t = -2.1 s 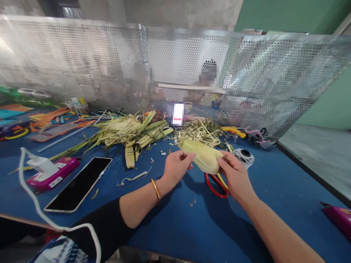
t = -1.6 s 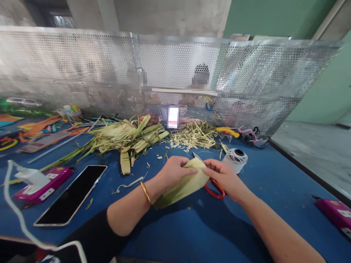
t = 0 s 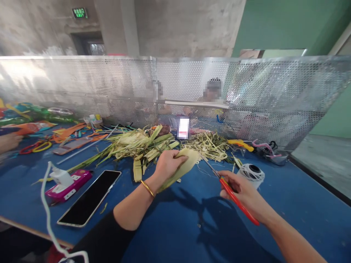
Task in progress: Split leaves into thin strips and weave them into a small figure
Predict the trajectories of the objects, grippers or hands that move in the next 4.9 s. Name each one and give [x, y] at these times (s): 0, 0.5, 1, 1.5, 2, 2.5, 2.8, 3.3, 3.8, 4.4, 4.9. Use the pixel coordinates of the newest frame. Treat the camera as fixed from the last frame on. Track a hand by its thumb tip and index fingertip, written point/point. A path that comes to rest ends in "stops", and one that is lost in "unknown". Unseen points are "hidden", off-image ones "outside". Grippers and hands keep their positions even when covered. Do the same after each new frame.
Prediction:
wide pale green corn husk: [180, 168] [183, 173] [182, 175] [180, 175] [178, 174] [179, 176] [180, 177] [185, 180] [183, 179] [185, 181] [183, 184]
red and yellow handled scissors: [226, 186] [224, 188] [223, 189] [224, 189] [223, 189] [222, 188] [223, 190] [221, 191] [221, 190] [221, 193] [219, 189]
left hand: [187, 158]/[181, 164] [192, 164]/[181, 169] [193, 163]/[185, 169] [193, 159]/[186, 160] [190, 164]/[186, 162] [191, 158]/[182, 158] [193, 162]/[184, 161] [196, 163]/[187, 164] [195, 163]/[186, 163] [197, 167]/[188, 166] [193, 162]/[190, 158]
right hand: [216, 191]/[215, 177] [214, 192]/[211, 179] [213, 193]/[208, 181] [213, 192]/[209, 179] [212, 192]/[209, 180] [212, 192]/[210, 179] [212, 195]/[210, 181] [209, 191]/[207, 184] [210, 194]/[207, 184] [206, 193]/[206, 190] [219, 191]/[218, 178]

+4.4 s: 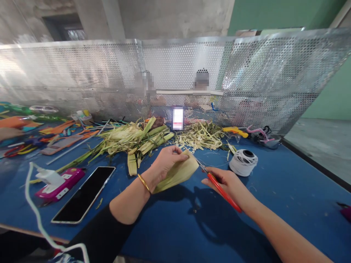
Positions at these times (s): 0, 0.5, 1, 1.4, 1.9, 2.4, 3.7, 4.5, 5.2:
wide pale green corn husk: [179, 172] [176, 174] [197, 192] [229, 189] [222, 196] [202, 198] [199, 191] [200, 209] [198, 214]
red and yellow handled scissors: [214, 180] [213, 176] [212, 188] stops
left hand: [190, 157]/[182, 157] [186, 153]/[183, 148] [198, 160]/[191, 161] [195, 177]/[192, 182] [170, 182]/[163, 181] [205, 171]/[202, 168] [199, 172]/[198, 174] [198, 172]/[196, 174] [201, 172]/[199, 178]
right hand: [200, 181]/[200, 178] [213, 178]/[212, 165] [201, 163]/[199, 164] [218, 157]/[216, 164] [212, 160]/[210, 163] [201, 169]/[200, 168] [208, 162]/[211, 165] [199, 173]/[201, 173] [197, 174]/[203, 174]

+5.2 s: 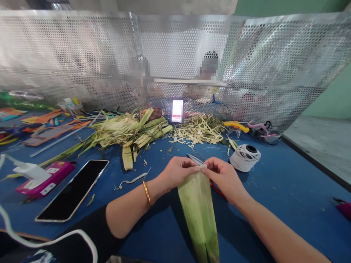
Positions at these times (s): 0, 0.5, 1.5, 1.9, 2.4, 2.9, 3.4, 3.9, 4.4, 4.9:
wide pale green corn husk: [198, 212] [193, 213] [195, 213] [198, 211] [203, 211] [201, 208] [200, 185] [201, 189] [197, 181] [194, 174]
left hand: [202, 168]/[200, 173] [199, 169]/[201, 174] [199, 166]/[199, 173] [198, 165]/[197, 172] [199, 164]/[195, 173] [196, 161]/[194, 170] [199, 156]/[198, 162] [201, 162]/[201, 165] [193, 157]/[195, 158] [197, 160]/[197, 161]
right hand: [198, 169]/[204, 170] [199, 171]/[202, 170] [200, 169]/[203, 172] [199, 167]/[204, 173] [203, 163]/[206, 169] [205, 161]/[206, 164] [207, 160]/[211, 168] [210, 159]/[211, 168] [209, 158]/[208, 163] [206, 161]/[207, 167]

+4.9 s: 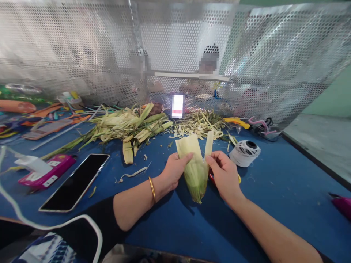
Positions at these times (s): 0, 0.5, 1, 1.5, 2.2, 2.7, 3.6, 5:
wide pale green corn husk: [194, 168] [188, 161] [179, 153] [186, 162] [200, 182] [196, 199] [194, 205] [196, 203]
thin corn husk strip: hidden [221, 149] [239, 146] [207, 166] [202, 158] [198, 152] stops
left hand: [197, 154]/[196, 155] [189, 150]/[187, 152] [179, 144]/[178, 145] [190, 150]/[190, 151] [207, 167]/[206, 170] [201, 161]/[200, 166] [199, 164]/[199, 169] [197, 159]/[198, 165]
right hand: [206, 156]/[207, 161] [220, 151]/[219, 156] [237, 140]/[236, 146] [204, 158]/[208, 164] [208, 152]/[211, 155] [200, 161]/[203, 161] [199, 165]/[202, 167] [198, 162]/[203, 168]

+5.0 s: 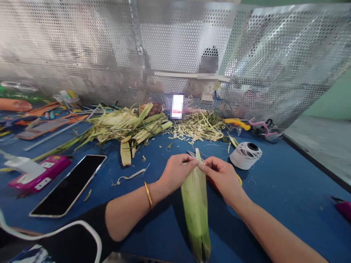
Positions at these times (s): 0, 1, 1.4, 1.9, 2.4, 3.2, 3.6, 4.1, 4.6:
wide pale green corn husk: [196, 208] [197, 190] [196, 193] [193, 192] [192, 180] [191, 170] [188, 163] [181, 157] [181, 157]
thin corn husk strip: hidden hidden hidden hidden hidden hidden [215, 153] [243, 146] [213, 159]
left hand: [197, 161]/[198, 168] [201, 157]/[199, 160] [199, 161]/[199, 165] [196, 159]/[196, 163] [199, 161]/[198, 165] [197, 155]/[197, 160] [192, 153]/[192, 155] [186, 149]/[186, 151] [186, 147]/[185, 149]
right hand: [198, 165]/[203, 171] [204, 160]/[208, 167] [201, 162]/[208, 171] [201, 162]/[206, 169] [199, 163]/[204, 171] [199, 163]/[203, 169] [207, 160]/[209, 167] [229, 154]/[227, 161] [212, 156]/[212, 157]

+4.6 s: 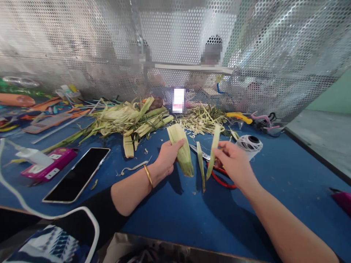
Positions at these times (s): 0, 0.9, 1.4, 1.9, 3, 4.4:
wide pale green corn husk: [182, 149] [203, 179] [195, 184] [195, 184] [196, 178] [195, 172]
left hand: [187, 140]/[186, 142] [202, 144]/[203, 150] [203, 152]/[199, 160] [200, 152]/[197, 160] [199, 151]/[196, 158] [196, 149]/[191, 159]
right hand: [213, 148]/[213, 149] [207, 154]/[208, 158] [201, 155]/[204, 158] [201, 156]/[203, 160] [199, 158]/[201, 161] [198, 160]/[202, 164]

